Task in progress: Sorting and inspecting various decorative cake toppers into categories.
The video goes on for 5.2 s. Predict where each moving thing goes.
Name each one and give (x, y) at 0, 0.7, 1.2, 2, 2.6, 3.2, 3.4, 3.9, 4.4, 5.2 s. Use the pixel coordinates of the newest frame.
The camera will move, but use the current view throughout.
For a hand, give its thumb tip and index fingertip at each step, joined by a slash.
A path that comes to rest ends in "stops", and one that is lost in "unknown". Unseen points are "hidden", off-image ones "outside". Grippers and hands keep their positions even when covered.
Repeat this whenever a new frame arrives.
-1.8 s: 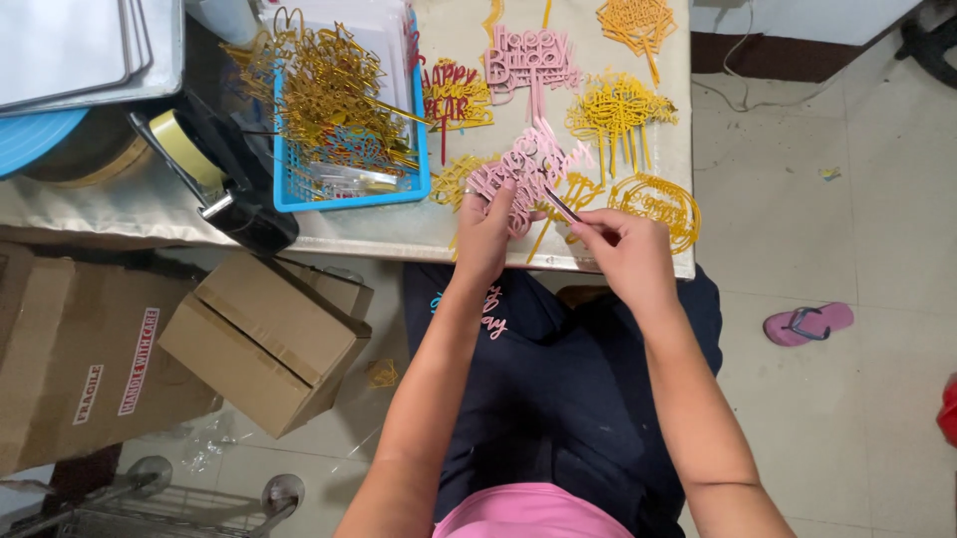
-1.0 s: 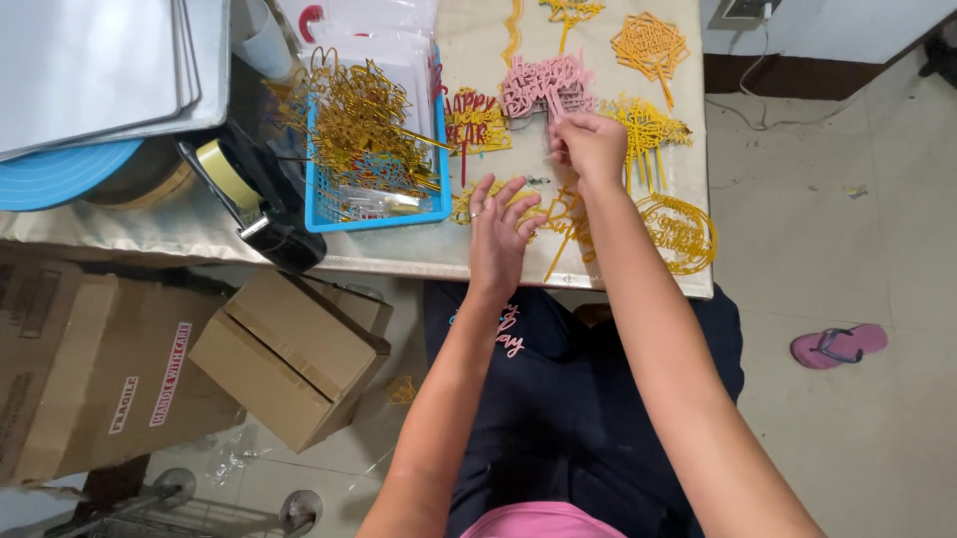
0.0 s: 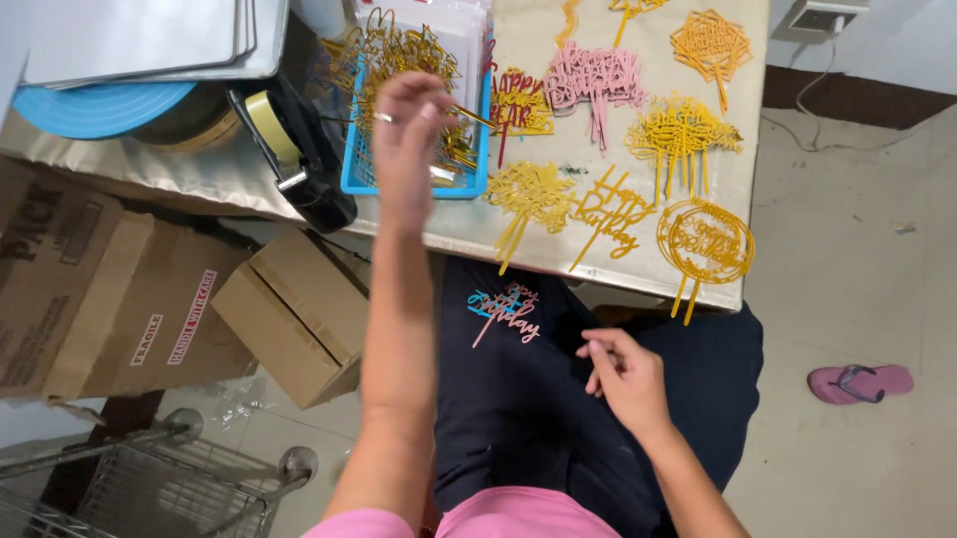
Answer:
gold ornate lettered topper: hidden hidden (387, 67) (431, 167) (542, 266) (660, 157) (678, 123) (670, 130) hidden hidden
tangled bunch of gold toppers: (407, 63) (407, 63) (407, 63) (407, 63) (407, 63) (407, 63) (407, 63) (407, 63) (407, 63) (430, 91)
stack of yellow-gold toppers: (680, 130) (680, 130) (680, 130) (680, 130) (680, 130) (680, 130) (680, 130) (671, 128) (680, 123) (697, 117)
left hand: (430, 108)/(425, 79) (397, 134)/(394, 130) (350, 64)/(348, 53) (428, 132)/(468, 135) (502, 181)/(540, 200) (461, 203)/(486, 203) (468, 206)/(491, 210) (460, 225)/(485, 226) (398, 144)/(391, 130) (399, 92)/(381, 70)
right hand: (591, 346)/(583, 336) (555, 382)/(547, 376) (566, 378)/(557, 372) (558, 324)/(543, 318) (520, 329)/(522, 328) (672, 213)/(669, 206) (685, 158)/(690, 158) (640, 164)/(707, 138) (670, 154)/(698, 152) (710, 162)/(721, 149)

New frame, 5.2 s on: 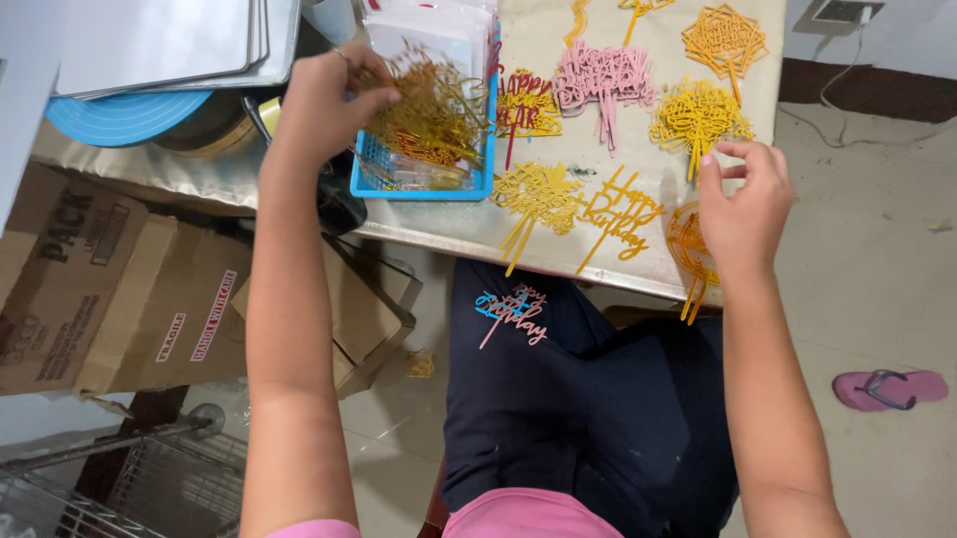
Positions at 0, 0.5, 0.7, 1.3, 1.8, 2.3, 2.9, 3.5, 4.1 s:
tangled bunch of gold toppers: (425, 96) (491, 78) (588, 188) (600, 224) (597, 219) (595, 210) (594, 208) (593, 211) (588, 200)
gold script topper: hidden hidden hidden (688, 184) (699, 180) (692, 174) (680, 187) (662, 174) (737, 118)
left hand: (397, 97)/(379, 76) (465, 77)/(445, 24) (579, 170)/(584, 126) (595, 217)/(596, 185) (580, 212)/(576, 179) (568, 198)/(566, 179) (568, 194)/(563, 175) (569, 197)/(567, 177) (554, 188)/(549, 167)
right hand: (711, 162)/(723, 149) (681, 164)/(690, 146) (710, 197)/(659, 160) (722, 180)/(722, 176) (727, 177)/(732, 178) (733, 175)/(737, 177) (713, 183)/(719, 182) (682, 162)/(691, 158) (760, 125)/(766, 127)

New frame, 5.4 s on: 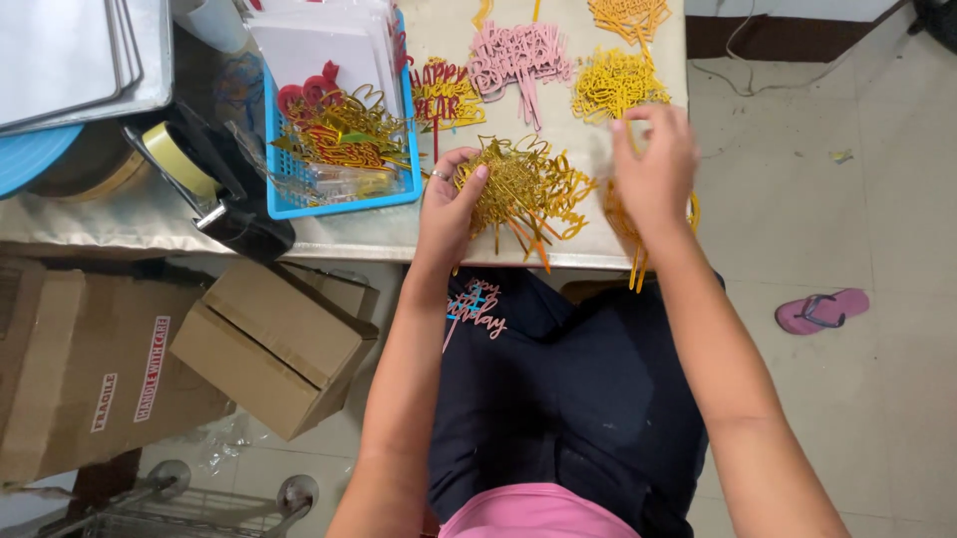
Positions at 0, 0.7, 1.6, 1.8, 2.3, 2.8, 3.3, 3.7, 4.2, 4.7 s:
tangled bunch of gold toppers: (520, 185) (507, 192) (514, 191) (477, 202) (499, 204) (514, 182) (547, 246) (557, 334) (506, 321) (571, 263)
gold script topper: (634, 120) (666, 120) (663, 35) (678, 38) (682, 81) stops
gold Merry Christmas tree topper: hidden hidden hidden hidden hidden (571, 98) (655, 175) (642, 200) (600, 245) (576, 239)
left hand: (484, 174)/(478, 155) (477, 173)/(475, 154) (481, 177)/(478, 157) (454, 175)/(458, 149) (470, 176)/(476, 150) (479, 169)/(476, 152) (526, 209)/(528, 179) (575, 313)/(570, 224) (501, 293)/(478, 244) (535, 246)/(513, 216)
right hand: (611, 125)/(621, 123) (637, 112)/(646, 122) (659, 83)/(668, 91) (668, 72)/(671, 79) (648, 103)/(648, 105) (571, 134)/(565, 137) (681, 180)/(682, 181) (675, 226)/(694, 214) (639, 270)/(659, 239) (647, 289)/(654, 254)

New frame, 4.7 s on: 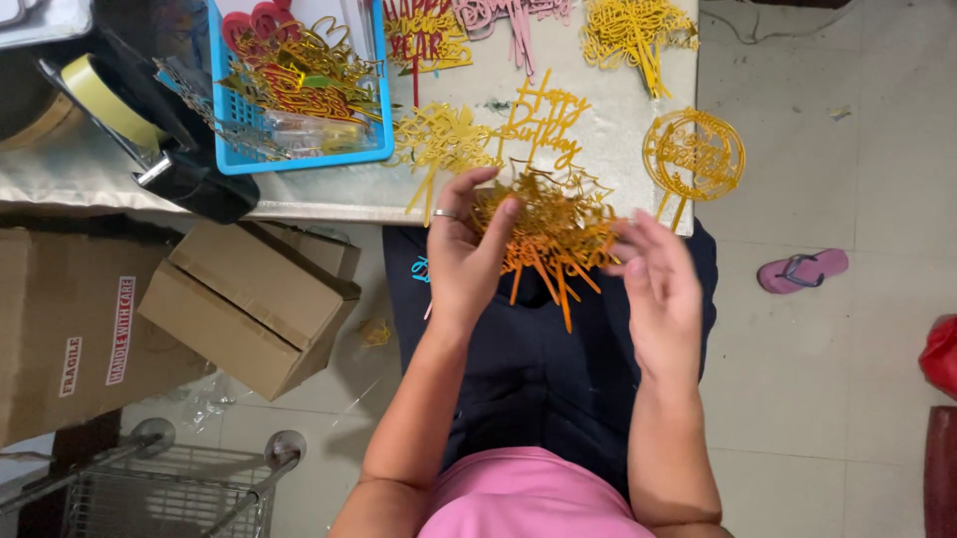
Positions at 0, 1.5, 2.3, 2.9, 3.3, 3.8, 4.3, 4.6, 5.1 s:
tangled bunch of gold toppers: (550, 224) (354, 235) (413, 254) (302, 144) (404, 164) (529, 122) (557, 133) (554, 136) (560, 142)
small bunch of gold lettered toppers: hidden (688, 184) (424, 24) (406, 28) (426, 26) stops
blue plastic basket: (302, 87) (302, 87) (302, 87) (273, 49) (286, 49) stops
left hand: (512, 205)/(490, 172) (326, 231)/(305, 202) (376, 253)/(362, 218) (288, 153)/(239, 106) (371, 162)/(338, 116) (507, 156)/(488, 116) (507, 156)/(506, 126) (515, 158)/(518, 131) (513, 169)/(510, 139)
right hand: (629, 252)/(638, 216) (731, 190)/(729, 181) (461, 18)/outside (426, 34)/(442, 4) (447, 50)/(454, 33) (589, 119)/(570, 119) (640, 109)/(612, 104) (615, 122)/(607, 111) (611, 137)/(606, 113)

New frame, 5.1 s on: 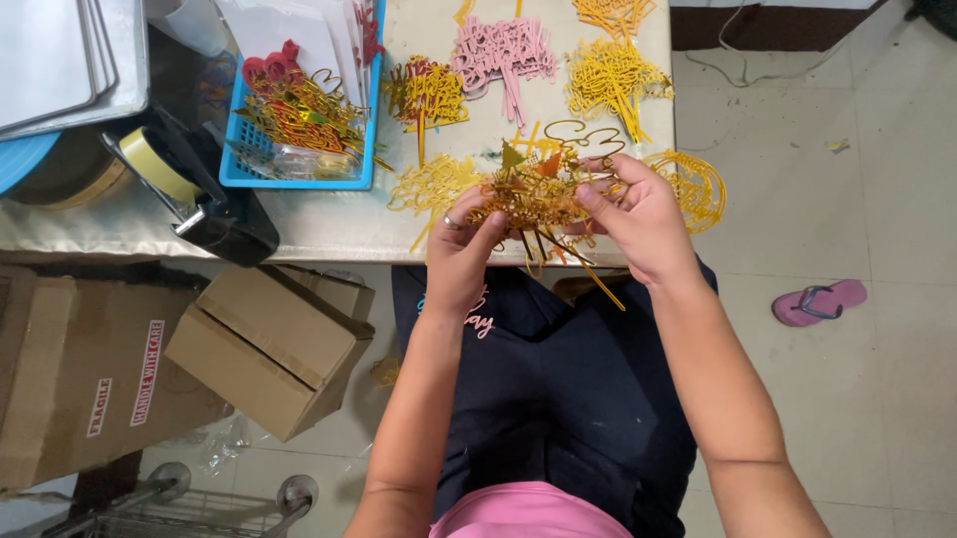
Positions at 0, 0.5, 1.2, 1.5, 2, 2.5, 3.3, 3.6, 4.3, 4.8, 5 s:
tangled bunch of gold toppers: (538, 194) (544, 220) (419, 245) (427, 247) (436, 257) (448, 254) (449, 263) (451, 265) (457, 266) (495, 268) (525, 260)
gold Merry Christmas tree topper: (556, 250) (556, 250) (556, 250) (556, 250) (556, 250) (556, 250) (556, 250) (564, 231) (560, 230) (561, 221) (561, 221)
gold Merry Christmas tree topper: hidden hidden (578, 218) (563, 221) (560, 216) (564, 216) (555, 221) (565, 225) stops
left hand: (498, 219)/(494, 193) (509, 232)/(514, 206) (392, 254)/(393, 230) (400, 257)/(402, 233) (409, 262)/(413, 240) (424, 259)/(428, 236) (422, 268)/(427, 247) (424, 271)/(430, 250) (431, 269)/(437, 248) (466, 266)/(471, 244) (498, 262)/(508, 240)
right hand: (583, 189)/(579, 168) (592, 195)/(586, 183) (576, 221)/(566, 195) (561, 233)/(553, 204) (567, 218)/(566, 180) (631, 316)/(614, 326) (593, 298)/(593, 294) (611, 297)/(612, 309) (654, 284)/(628, 287) (613, 294)/(628, 265) (632, 271)/(645, 241)

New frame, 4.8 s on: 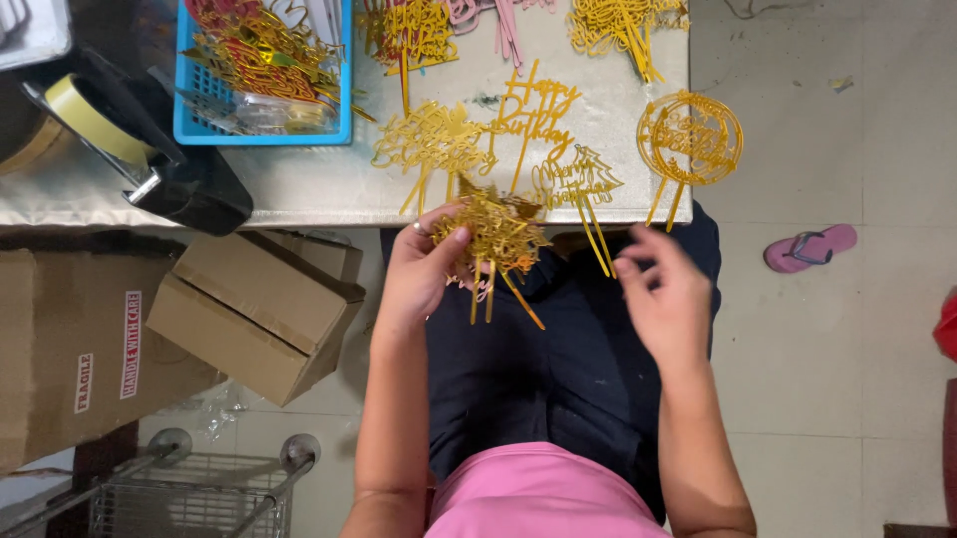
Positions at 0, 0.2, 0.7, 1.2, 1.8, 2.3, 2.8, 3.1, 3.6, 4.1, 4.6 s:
tangled bunch of gold toppers: (493, 233) (528, 225) (559, 230) (548, 230) (570, 250) (456, 239) stops
gold Christmas topper with hat: hidden hidden (582, 194) (597, 178) (592, 186) (585, 174) (576, 168) (568, 169) (562, 171) (677, 138) (563, 170)
left hand: (463, 232)/(467, 208) (499, 228)/(508, 202) (529, 229)/(538, 208) (519, 224)/(528, 203) (553, 248)/(564, 232) (433, 233)/(439, 217) (416, 230)/(422, 218) stops
right hand: (622, 259)/(637, 228) (647, 236)/(661, 201) (629, 197)/(615, 190) (640, 182)/(640, 175) (617, 177)/(628, 180) (630, 168)/(640, 157) (624, 163)/(628, 158) (607, 160)/(610, 158) (600, 161)/(608, 164) (705, 145)/(700, 146) (599, 158)/(612, 158)

